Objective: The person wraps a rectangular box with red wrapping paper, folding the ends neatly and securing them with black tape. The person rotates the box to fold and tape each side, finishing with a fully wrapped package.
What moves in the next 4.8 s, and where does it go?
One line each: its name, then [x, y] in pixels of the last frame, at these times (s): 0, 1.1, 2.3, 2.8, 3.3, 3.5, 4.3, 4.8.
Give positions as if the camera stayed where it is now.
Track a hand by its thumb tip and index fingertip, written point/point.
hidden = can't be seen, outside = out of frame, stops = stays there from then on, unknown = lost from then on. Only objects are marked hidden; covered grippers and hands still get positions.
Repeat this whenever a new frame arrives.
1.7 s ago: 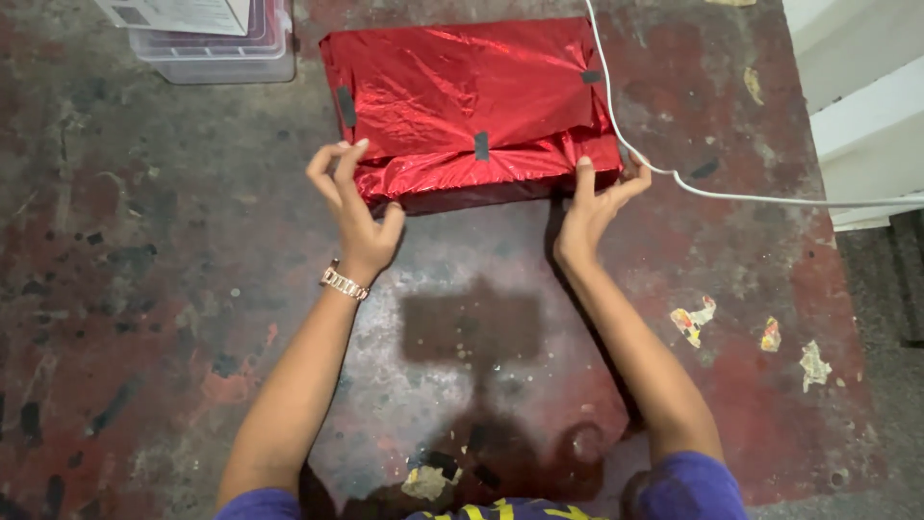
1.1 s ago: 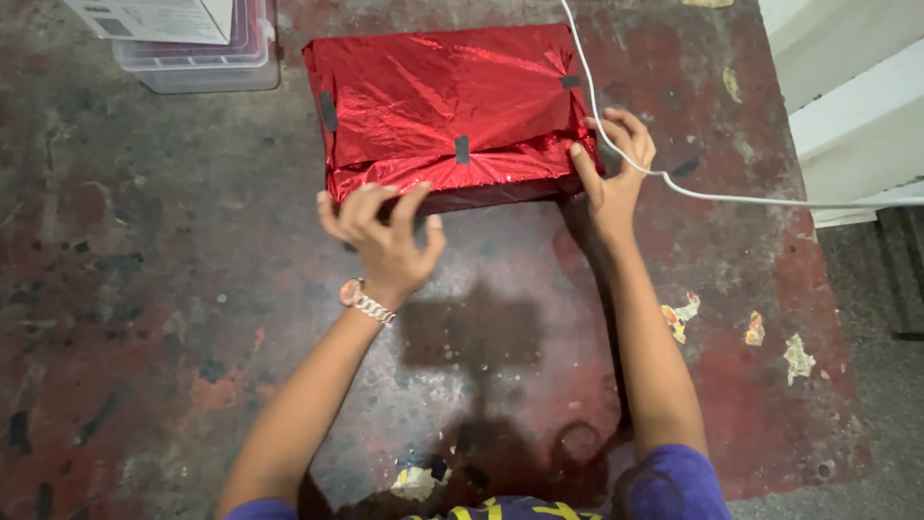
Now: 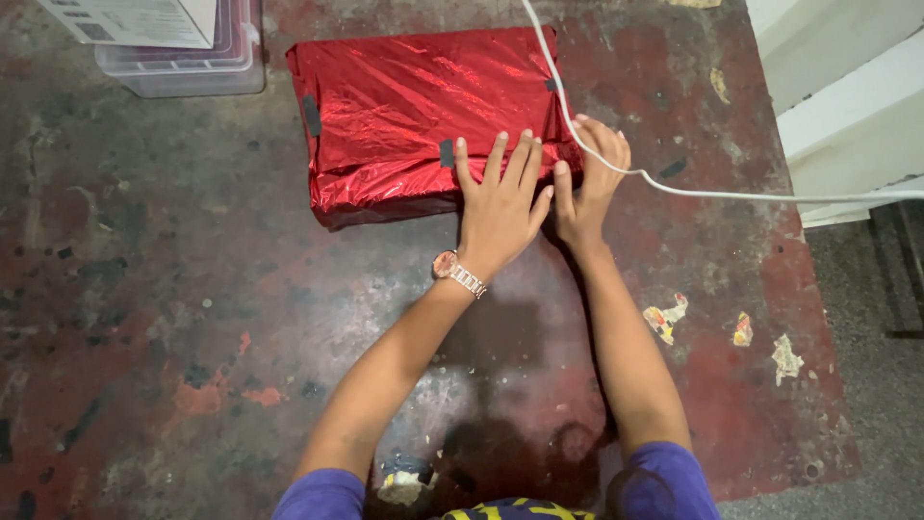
left hand: [549, 187]/[534, 138] [561, 159]/[546, 120] [553, 142]/[551, 127] [561, 152]/[567, 121] [563, 153]/[563, 97] [563, 155]/[572, 107] [554, 159]/[562, 84] [551, 156]/[559, 84]
right hand: [561, 162]/[578, 126] [576, 163]/[610, 124] [574, 165]/[605, 126] [575, 167]/[601, 132] [578, 166]/[600, 131] [582, 165]/[605, 128] [562, 168]/[597, 129] [566, 166]/[614, 123]

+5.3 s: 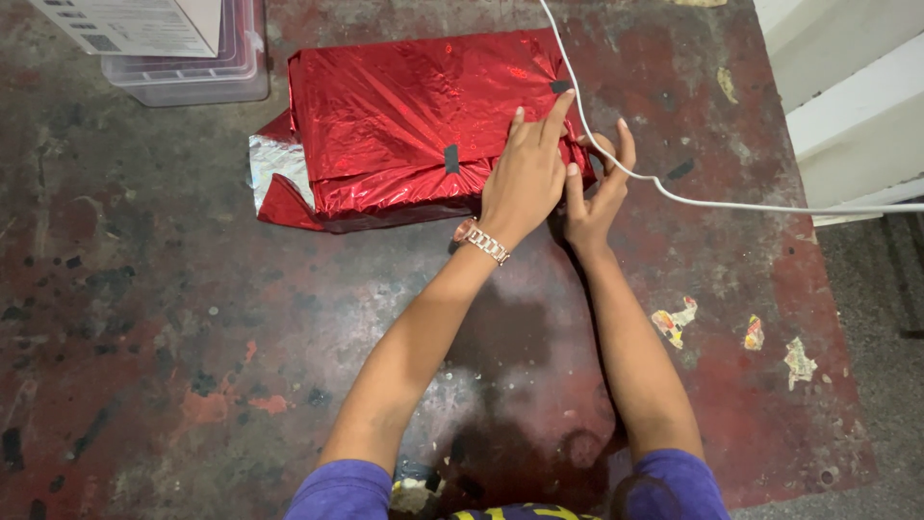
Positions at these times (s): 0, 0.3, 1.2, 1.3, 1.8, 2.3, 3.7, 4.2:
left hand: [555, 157]/[565, 90] [558, 160]/[568, 92] [485, 180]/[490, 135] [395, 177]/[387, 137] [323, 222]/[274, 163] [297, 223]/[281, 188] [274, 117]/[277, 102] [333, 81]/[319, 41]
right hand: [572, 165]/[623, 122] [572, 166]/[618, 122] [570, 166]/[566, 146] [571, 168]/[570, 149] [502, 206]/[501, 190] [398, 266]/[382, 242] [339, 247]/[337, 243] [366, 260]/[396, 222]

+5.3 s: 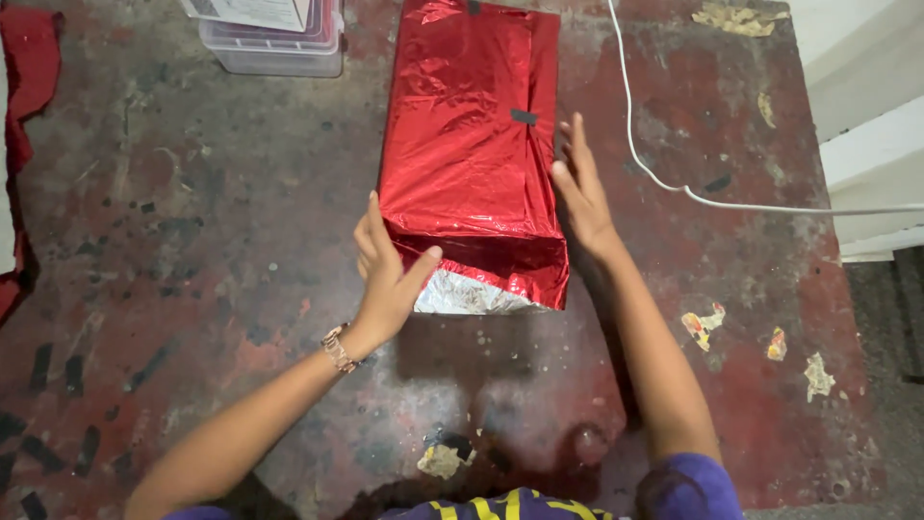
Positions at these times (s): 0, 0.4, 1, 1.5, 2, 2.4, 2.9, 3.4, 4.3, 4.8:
box wrapped in red foil paper: [472, 149] [467, 139] [467, 142] [471, 144] [470, 142] [473, 137] [476, 126] [468, 124] stops
left hand: [433, 251]/[368, 197] [421, 229]/[354, 184] [403, 257]/[365, 201] [482, 277]/[504, 239] [484, 297]/[510, 255] [497, 290]/[518, 243] [510, 286]/[519, 239] [512, 244]/[515, 193] [497, 259]/[510, 225] [503, 256]/[512, 210]
right hand: [564, 166]/[582, 118] [527, 229]/[575, 190] [526, 254]/[562, 222] [524, 271]/[559, 234] [527, 257]/[558, 233] [539, 224]/[556, 228] [557, 224]/[593, 201] [545, 229]/[562, 195] [520, 249]/[536, 210] [537, 230]/[547, 195]

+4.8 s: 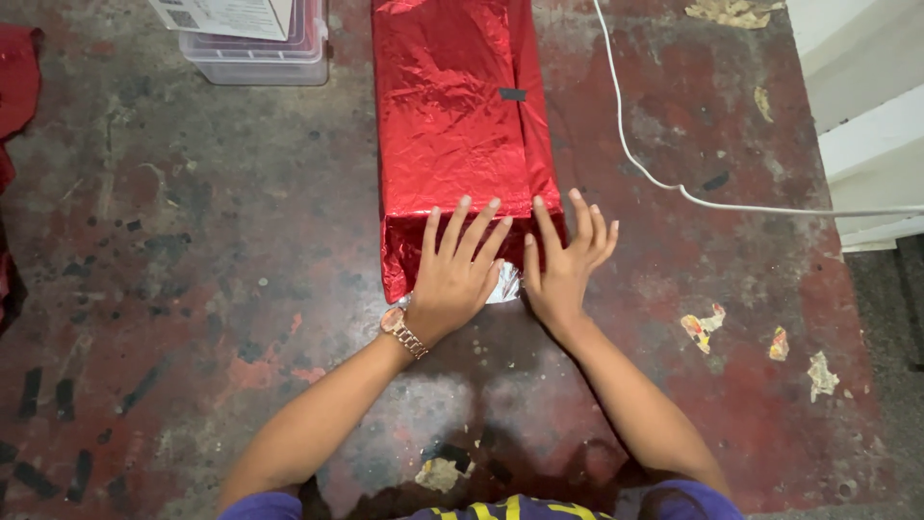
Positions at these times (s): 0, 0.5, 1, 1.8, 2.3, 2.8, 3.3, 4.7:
left hand: [497, 264]/[505, 218] [502, 268]/[501, 223] [416, 240]/[346, 205] [421, 261]/[407, 232] [435, 263]/[431, 234] [461, 274]/[455, 238] [460, 316]/[440, 261] [456, 272]/[455, 259]
right hand: [531, 237]/[540, 202] [529, 241]/[544, 208] [509, 232]/[577, 207] [513, 249]/[521, 230] [488, 256]/[505, 231] [506, 246]/[499, 228] [506, 248]/[497, 229] [519, 249]/[505, 231]

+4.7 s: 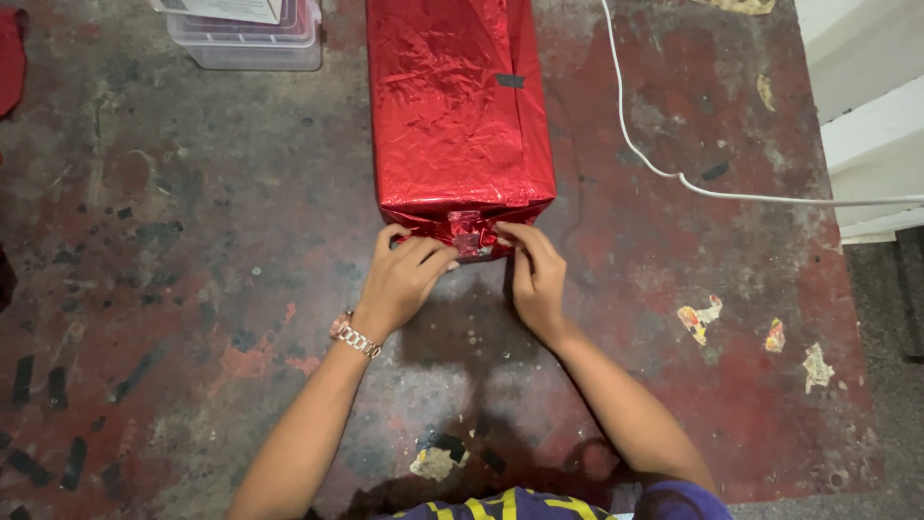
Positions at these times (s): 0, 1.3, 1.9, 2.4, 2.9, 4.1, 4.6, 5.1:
left hand: [454, 265]/[453, 252] [455, 271]/[443, 229] [450, 229]/[447, 216] [449, 233]/[448, 222] [450, 214]/[446, 207] [453, 197]/[446, 191] [452, 192]/[444, 192] [451, 202]/[458, 193]
right hand: [517, 243]/[503, 224] [497, 236]/[498, 233] [499, 218]/[500, 216] [504, 218]/[502, 217] [501, 212]/[501, 204] [491, 192]/[507, 183] [493, 189]/[508, 177] [505, 207]/[485, 189]

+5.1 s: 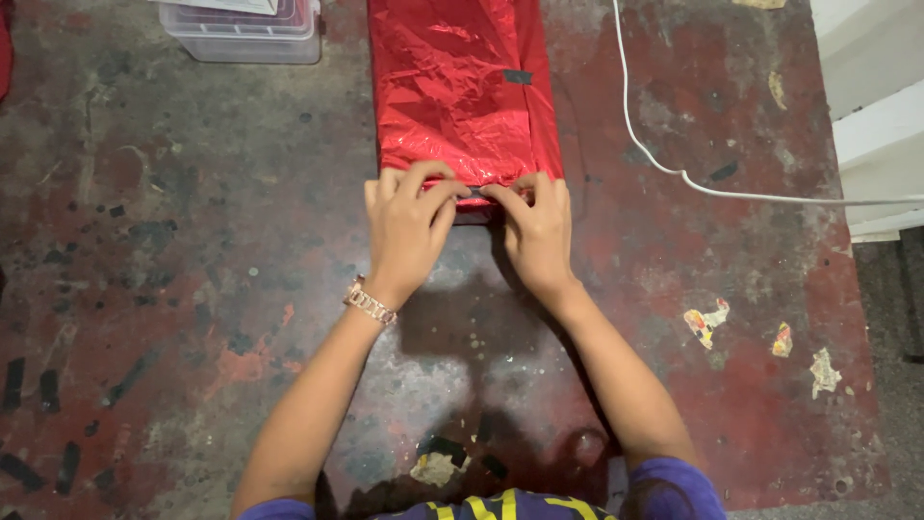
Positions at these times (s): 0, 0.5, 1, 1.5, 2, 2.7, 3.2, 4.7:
left hand: [454, 201]/[461, 192] [449, 214]/[460, 195] [448, 216]/[450, 196] [446, 212]/[461, 203] [447, 217]/[452, 198] [466, 226]/[474, 196] [468, 216]/[455, 197] [459, 228]/[465, 201]
right hand: [508, 207]/[489, 189] [499, 207]/[477, 192] [524, 206]/[510, 192] [523, 215]/[497, 195] [525, 213]/[505, 193] [519, 218]/[496, 194] [508, 216]/[514, 193] [505, 220]/[495, 198]

